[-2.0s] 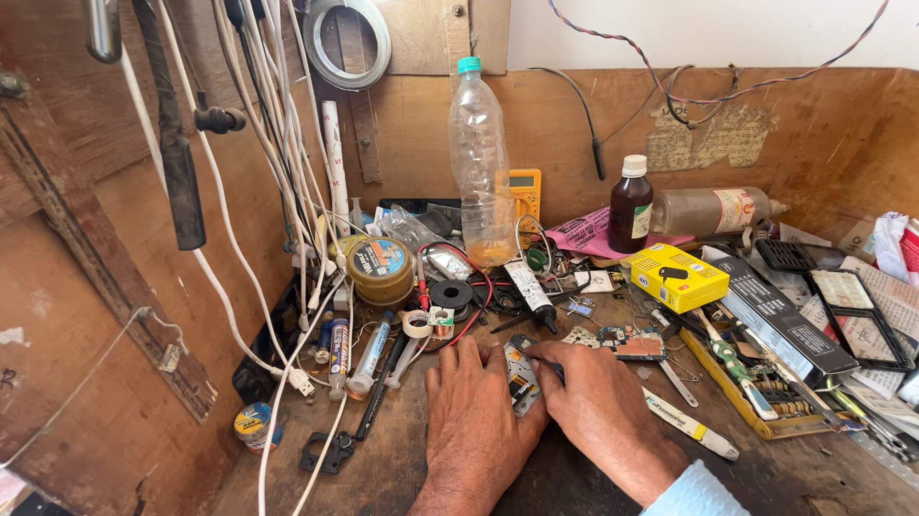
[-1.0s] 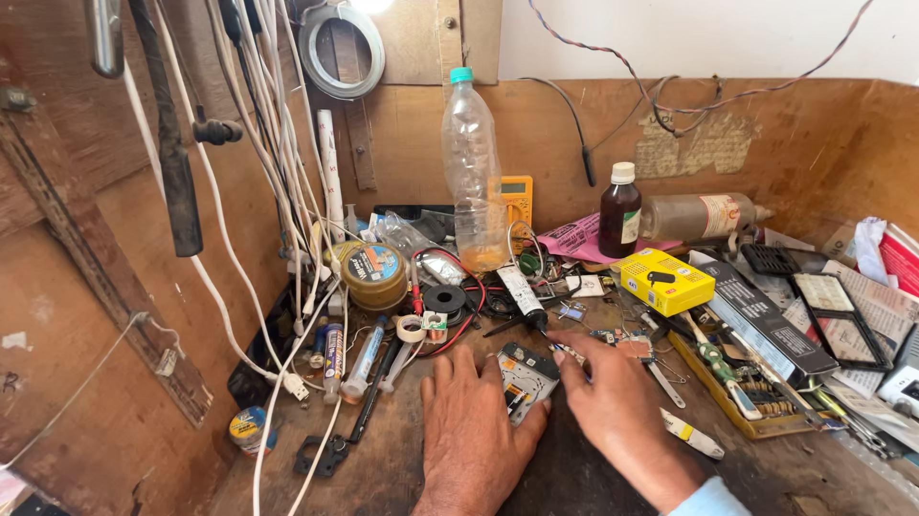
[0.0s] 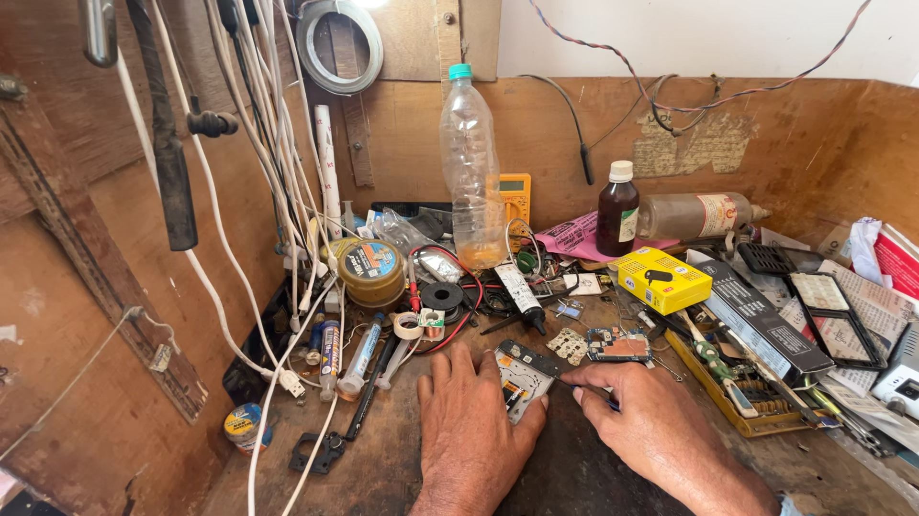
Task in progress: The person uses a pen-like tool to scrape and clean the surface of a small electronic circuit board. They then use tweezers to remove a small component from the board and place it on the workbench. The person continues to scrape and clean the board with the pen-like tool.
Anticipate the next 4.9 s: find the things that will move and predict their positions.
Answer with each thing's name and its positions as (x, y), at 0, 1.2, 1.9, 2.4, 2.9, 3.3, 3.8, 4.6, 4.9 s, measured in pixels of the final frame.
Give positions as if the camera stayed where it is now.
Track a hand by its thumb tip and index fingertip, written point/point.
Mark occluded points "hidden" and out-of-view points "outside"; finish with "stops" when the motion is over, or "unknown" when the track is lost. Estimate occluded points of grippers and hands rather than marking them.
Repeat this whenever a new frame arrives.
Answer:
blue pen-like screwdriver: (606, 396) (603, 388) (595, 392) (623, 398) (612, 400) (610, 397) (607, 398) (593, 380) hidden
left hand: (540, 409)/(486, 358) (550, 384)/(495, 343) (551, 384)/(495, 338) (548, 391)/(493, 339) stops
right hand: (575, 394)/(568, 379) (572, 381)/(567, 358) (571, 384)/(568, 368) (592, 385)/(588, 365) (575, 391)/(569, 371) (575, 391)/(566, 370) (573, 391)/(566, 371) (572, 383)/(567, 373) (571, 380)/(565, 373)

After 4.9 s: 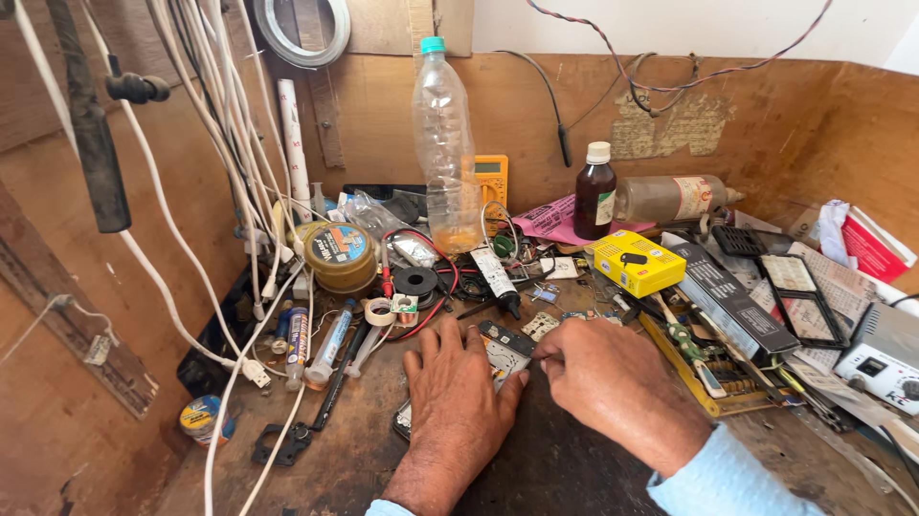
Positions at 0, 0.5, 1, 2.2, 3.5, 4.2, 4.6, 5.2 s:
blue pen-like screwdriver: hidden hidden hidden (601, 336) (609, 297) (550, 299) (547, 301) (538, 300)
left hand: (521, 380)/(471, 325) (520, 376)/(475, 334) (518, 377)/(468, 326) (515, 393)/(455, 336) (500, 390)/(473, 295) (506, 389)/(468, 304) (506, 389)/(472, 310) (504, 391)/(475, 312)
right hand: (547, 364)/(541, 357) (547, 359)/(540, 356) (543, 378)/(534, 357) (593, 345)/(581, 320) (579, 309)/(596, 280) (536, 321)/(567, 252) (532, 322)/(563, 252) (518, 325)/(543, 260)

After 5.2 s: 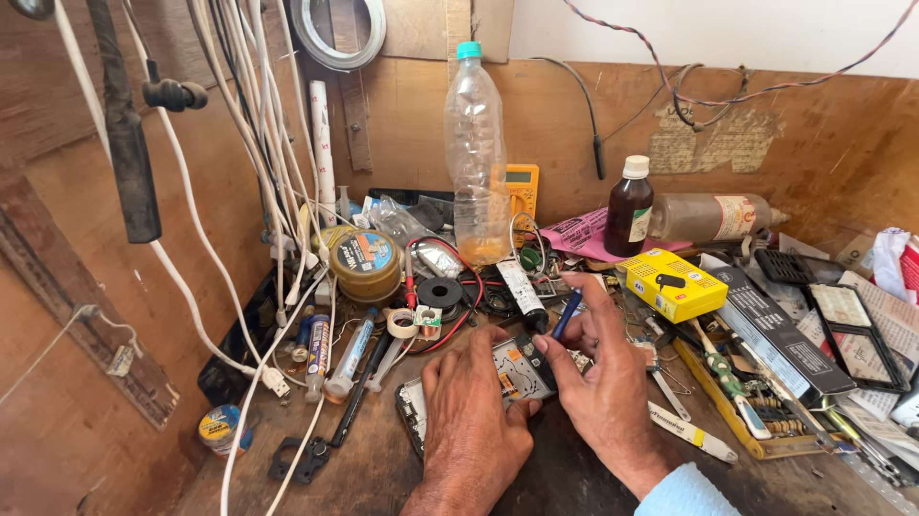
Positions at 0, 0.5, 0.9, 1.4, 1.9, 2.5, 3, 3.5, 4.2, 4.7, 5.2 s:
blue pen-like screwdriver: (564, 318) (564, 313) (565, 311) (559, 317) (562, 300) (556, 311) (559, 315) (579, 307) (582, 356) (550, 344) (534, 342)
right hand: (542, 342)/(571, 277) (536, 338)/(565, 272) (544, 329)/(567, 275) (549, 314)/(558, 266) (545, 318)/(562, 266) (556, 311)/(552, 266) (547, 303)/(554, 265) (577, 312)/(595, 246) (563, 375)/(569, 361) (544, 362)/(554, 353) (555, 362)/(560, 346)

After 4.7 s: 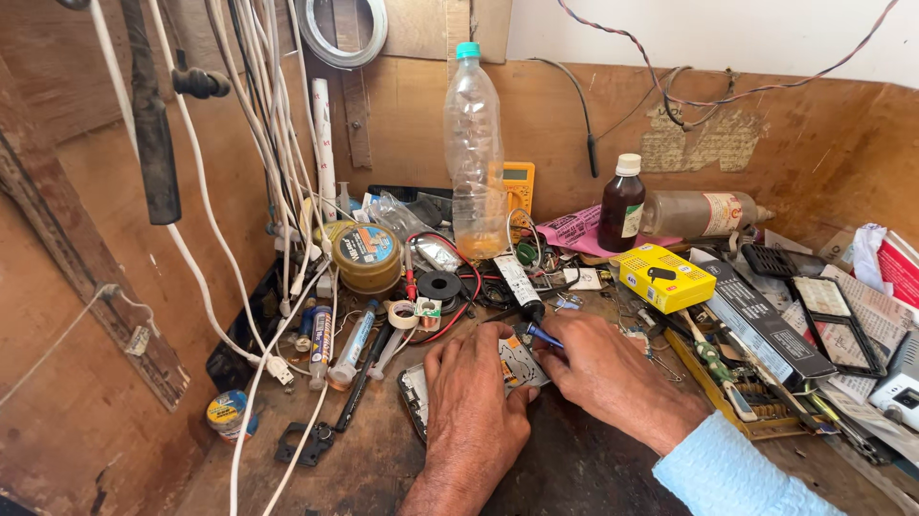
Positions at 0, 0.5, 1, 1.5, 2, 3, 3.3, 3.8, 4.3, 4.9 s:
blue pen-like screwdriver: (546, 337) (530, 335) (619, 341) (615, 336) (592, 296) (561, 305) (564, 304) (558, 298) (550, 303) (555, 306)
right hand: (540, 354)/(550, 346) (551, 355)/(555, 339) (607, 352)/(614, 348) (591, 350)/(600, 331) (586, 296)/(597, 278) (554, 305)/(571, 266) (557, 304)/(576, 263) (535, 318)/(561, 259) (537, 323)/(553, 261) (535, 329)/(556, 267)

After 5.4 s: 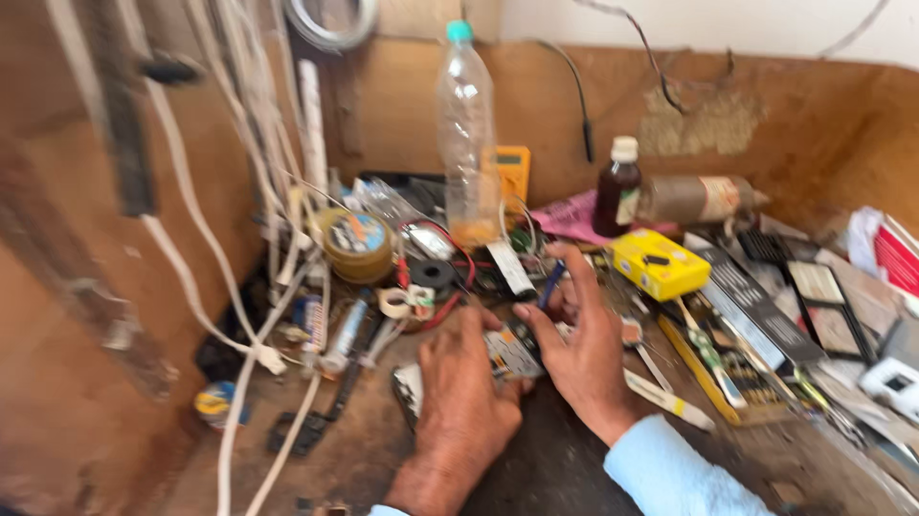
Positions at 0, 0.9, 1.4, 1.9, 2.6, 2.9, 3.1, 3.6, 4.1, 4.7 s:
opened smartphone with exposed circuit board: (478, 367) (477, 367) (480, 371) (480, 363) (479, 372) (483, 370) (483, 371) (481, 370) (484, 364) (482, 344)
blue pen-like screwdriver: (550, 287) (545, 294) (550, 295) (550, 287) (550, 295) (553, 298) (554, 296) (554, 292) (558, 283) (542, 262)
left hand: (518, 385)/(490, 325) (520, 383)/(492, 322) (521, 385)/(491, 326) (521, 384)/(490, 321) (522, 395)/(491, 314) (526, 397)/(494, 323) (523, 397)/(494, 323) (525, 396)/(493, 320) (523, 384)/(493, 320) (523, 364)/(489, 301)
right hand: (521, 312)/(549, 246) (522, 311)/(551, 247) (529, 316)/(553, 252) (527, 311)/(558, 248) (527, 318)/(552, 252) (532, 323)/(556, 256) (528, 320)/(558, 255) (530, 317)/(555, 257) (535, 307)/(560, 246) (528, 276)/(537, 218)

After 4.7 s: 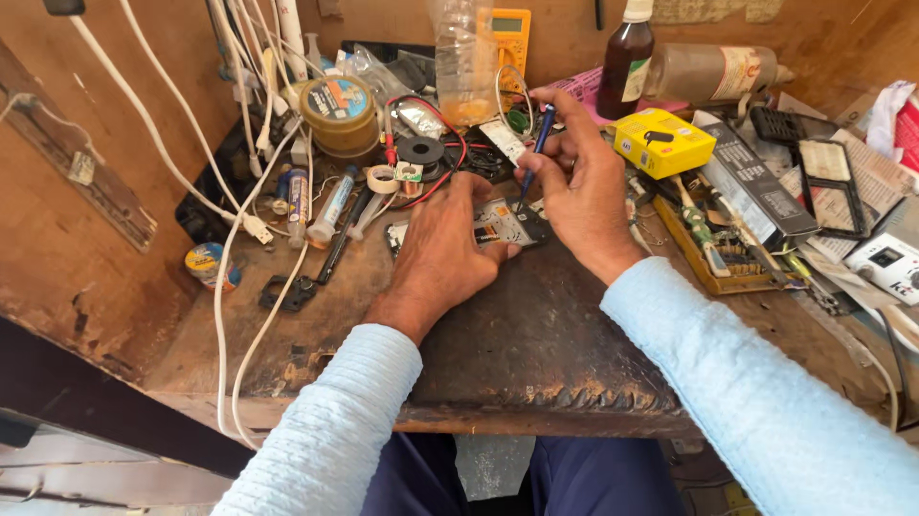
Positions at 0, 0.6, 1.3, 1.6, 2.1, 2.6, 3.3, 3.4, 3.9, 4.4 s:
blue pen-like screwdriver: (538, 143) (534, 137) (526, 159) (532, 169) (535, 155) (539, 162) (549, 205) (546, 206) (524, 203) (514, 207)
left hand: (514, 249)/(482, 186) (512, 248)/(484, 188) (508, 254)/(483, 194) (509, 259)/(484, 201) (512, 262)/(488, 198) (509, 262)/(487, 197) (512, 261)/(488, 202) (513, 261)/(488, 203) (514, 260)/(490, 204) (515, 261)/(487, 195)
right hand: (524, 159)/(536, 91) (514, 158)/(524, 106) (527, 169)/(528, 110) (530, 161)/(530, 111) (516, 175)/(530, 120) (536, 165)/(545, 102) (532, 219)/(541, 214) (535, 225)/(542, 216) (524, 216)/(528, 210) (526, 221)/(526, 209)

